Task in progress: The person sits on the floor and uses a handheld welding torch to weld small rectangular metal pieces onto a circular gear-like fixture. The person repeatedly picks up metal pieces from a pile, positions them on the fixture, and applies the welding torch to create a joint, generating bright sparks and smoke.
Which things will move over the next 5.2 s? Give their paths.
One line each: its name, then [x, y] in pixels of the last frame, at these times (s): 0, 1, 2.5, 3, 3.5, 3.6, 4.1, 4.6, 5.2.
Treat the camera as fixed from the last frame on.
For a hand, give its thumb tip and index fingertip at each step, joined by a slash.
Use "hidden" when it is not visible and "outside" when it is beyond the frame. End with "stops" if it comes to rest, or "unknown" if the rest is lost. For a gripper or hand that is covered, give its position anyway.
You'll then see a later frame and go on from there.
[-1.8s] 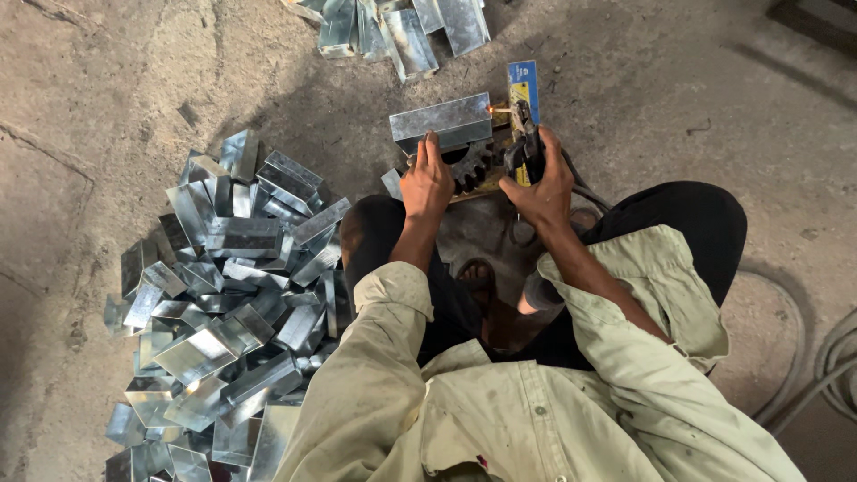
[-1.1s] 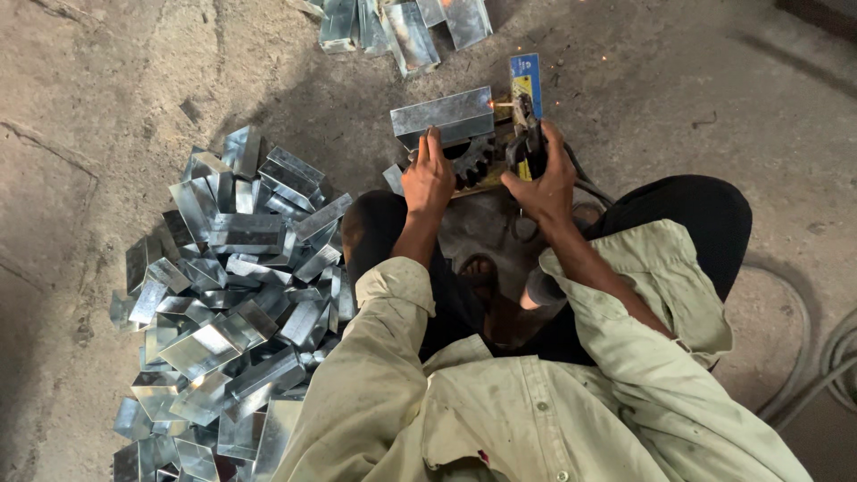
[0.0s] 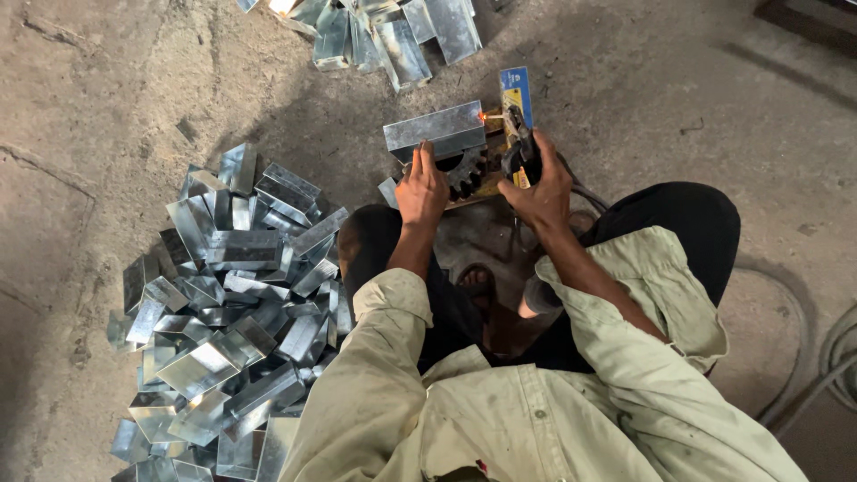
black welding electrode holder: [524, 147] [538, 139] [545, 137] [550, 135] [549, 137] [549, 137] [543, 141] [524, 144] [513, 156]
rectangular galvanized metal piece: [434, 131] [436, 131] [433, 132] [434, 130] [419, 157] [418, 159] [424, 138] [427, 132] [431, 143]
left hand: [434, 168]/[426, 141] [439, 168]/[425, 140] [437, 165]/[427, 136] [430, 137]/[414, 100] [427, 176]/[432, 163] [421, 187]/[428, 181] [440, 137]/[446, 122] [445, 137]/[440, 114] [429, 186]/[418, 167]
right hand: [504, 179]/[537, 128] [512, 168]/[546, 123] [521, 167]/[557, 122] [525, 163]/[566, 120] [522, 163]/[567, 119] [522, 163]/[567, 120] [520, 166]/[560, 126] [501, 177]/[540, 128] [490, 188]/[524, 137]

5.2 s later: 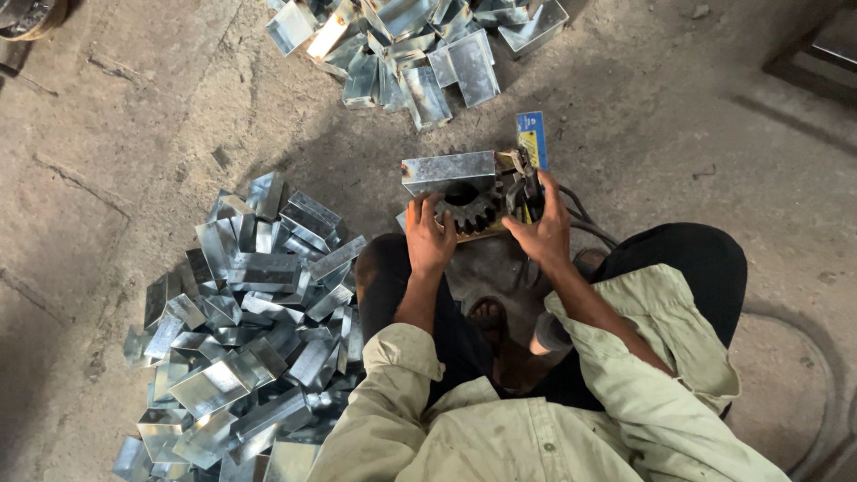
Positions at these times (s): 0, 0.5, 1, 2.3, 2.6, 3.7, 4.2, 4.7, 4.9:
black welding electrode holder: [528, 187] [529, 181] [528, 182] [552, 171] [552, 173] [526, 183] stops
rectangular galvanized metal piece: [449, 173] [447, 171] [448, 167] [450, 163] [455, 162] [442, 156] stops
left hand: [446, 213]/[436, 195] [441, 212]/[438, 193] [442, 216]/[441, 194] [461, 157]/[449, 126] [435, 145]/[441, 134] [444, 183]/[445, 156] [451, 190]/[441, 160] [431, 180]/[428, 169] [431, 181]/[428, 169]
right hand: [505, 217]/[538, 170] [508, 213]/[541, 166] [509, 214]/[539, 169] [523, 196]/[571, 156] [523, 197]/[568, 158] [505, 213]/[539, 169] [501, 208]/[534, 169] [507, 212]/[538, 167] [507, 214]/[538, 167]

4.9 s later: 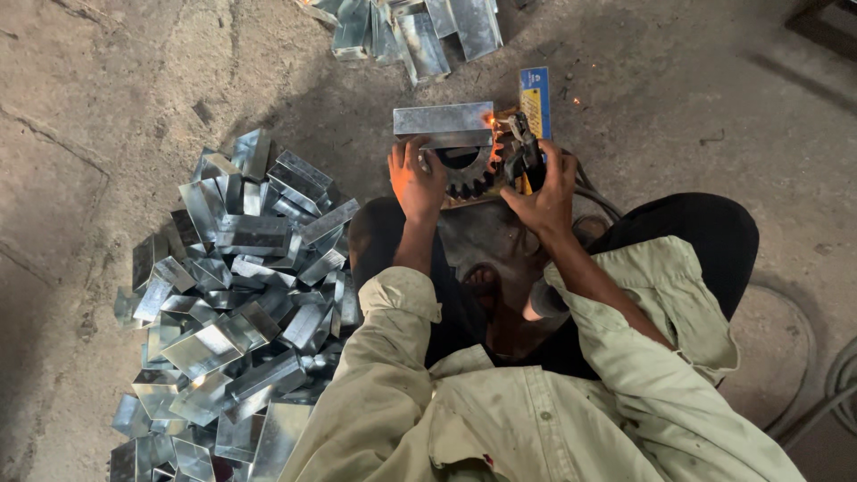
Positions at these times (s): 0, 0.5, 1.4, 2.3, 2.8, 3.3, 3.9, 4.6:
black welding electrode holder: [529, 153] [528, 153] [551, 145] [556, 148] [540, 150] stops
left hand: [428, 151]/[425, 138] [429, 153]/[427, 140] [440, 140]/[425, 97] [472, 136]/[480, 119] [462, 142]/[465, 121] [428, 180]/[430, 166] [444, 172]/[441, 159] outside
right hand: [507, 188]/[543, 139] [505, 190]/[533, 148] [524, 174]/[567, 131] [527, 172]/[574, 136] [515, 184]/[554, 140] [507, 189]/[541, 142] [508, 185]/[548, 147] [511, 186]/[549, 143]

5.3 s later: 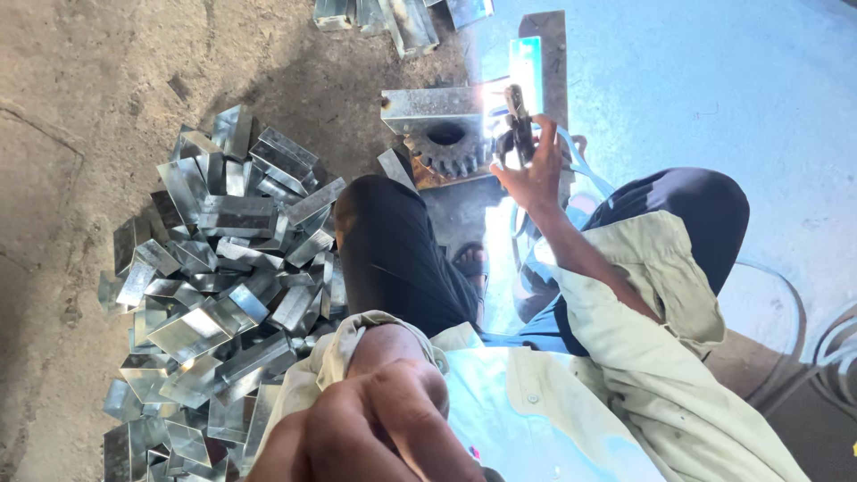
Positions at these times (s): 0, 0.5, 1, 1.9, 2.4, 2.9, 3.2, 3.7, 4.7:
black welding electrode holder: [520, 129] [521, 127] [543, 116] [549, 129] [547, 148] [553, 150] [546, 159] [542, 138] [519, 144]
rectangular galvanized metal piece: hidden hidden hidden hidden hidden hidden hidden [303, 196] [438, 116]
right hand: [497, 161]/[531, 120] [497, 161]/[533, 118] [510, 147]/[553, 108] [522, 155]/[567, 120] [522, 173]/[563, 138] [530, 174]/[568, 136] [526, 177]/[564, 139] [520, 160]/[552, 131] [497, 174]/[534, 125]

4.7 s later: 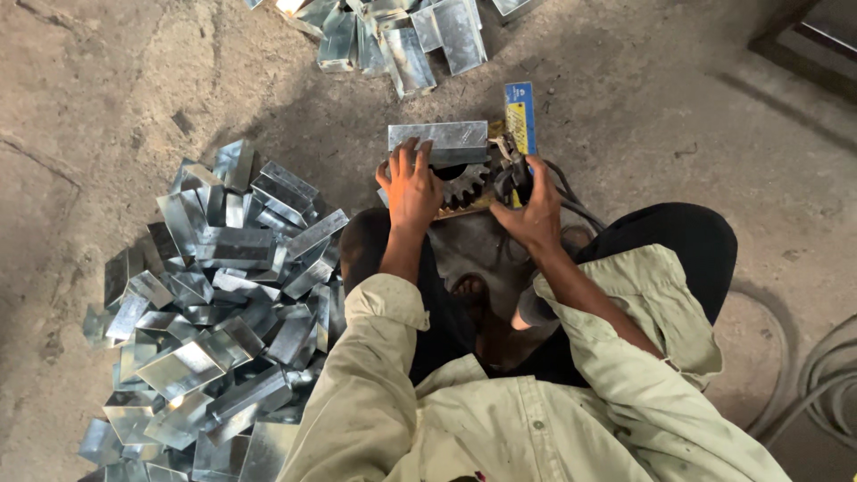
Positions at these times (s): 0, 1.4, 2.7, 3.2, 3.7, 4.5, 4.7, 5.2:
black welding electrode holder: [516, 171] [517, 173] [531, 162] [526, 166] [521, 167] [522, 171] [532, 168] [523, 171]
left hand: [430, 175]/[427, 144] [409, 173]/[403, 153] [434, 142]/[426, 118] [430, 155]/[439, 129] [439, 152]/[438, 123] [442, 178]/[427, 143] [429, 182]/[416, 155] [428, 181]/[418, 158]

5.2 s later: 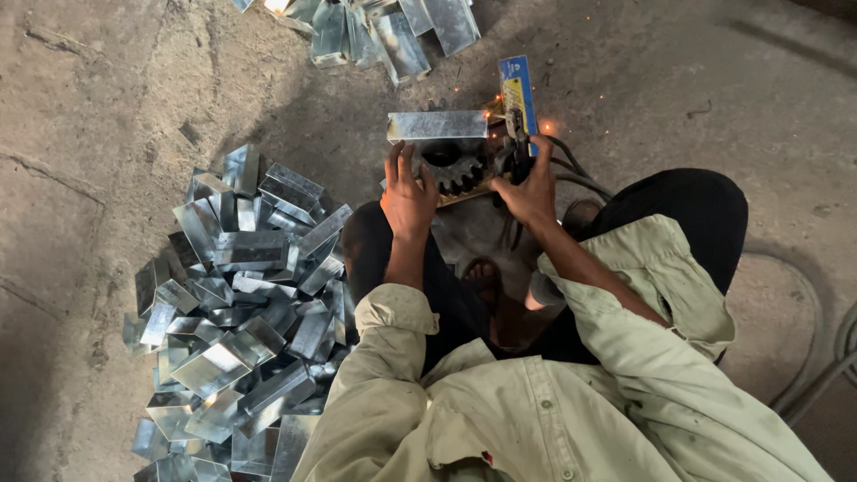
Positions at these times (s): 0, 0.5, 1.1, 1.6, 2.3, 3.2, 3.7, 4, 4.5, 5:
rectangular galvanized metal piece: [437, 130] [437, 129] [438, 131] [439, 131] [414, 118] [429, 115] stops
left hand: [423, 167]/[410, 146] [425, 168]/[413, 146] [424, 166]/[412, 142] [449, 155]/[435, 108] [448, 123]/[431, 89] [436, 142]/[439, 115] [443, 157]/[442, 128] stops
right hand: [495, 180]/[531, 139] [495, 183]/[529, 141] [497, 176]/[539, 136] [498, 174]/[540, 135] [503, 161]/[552, 128] [488, 174]/[523, 124] [487, 172]/[526, 121] stops

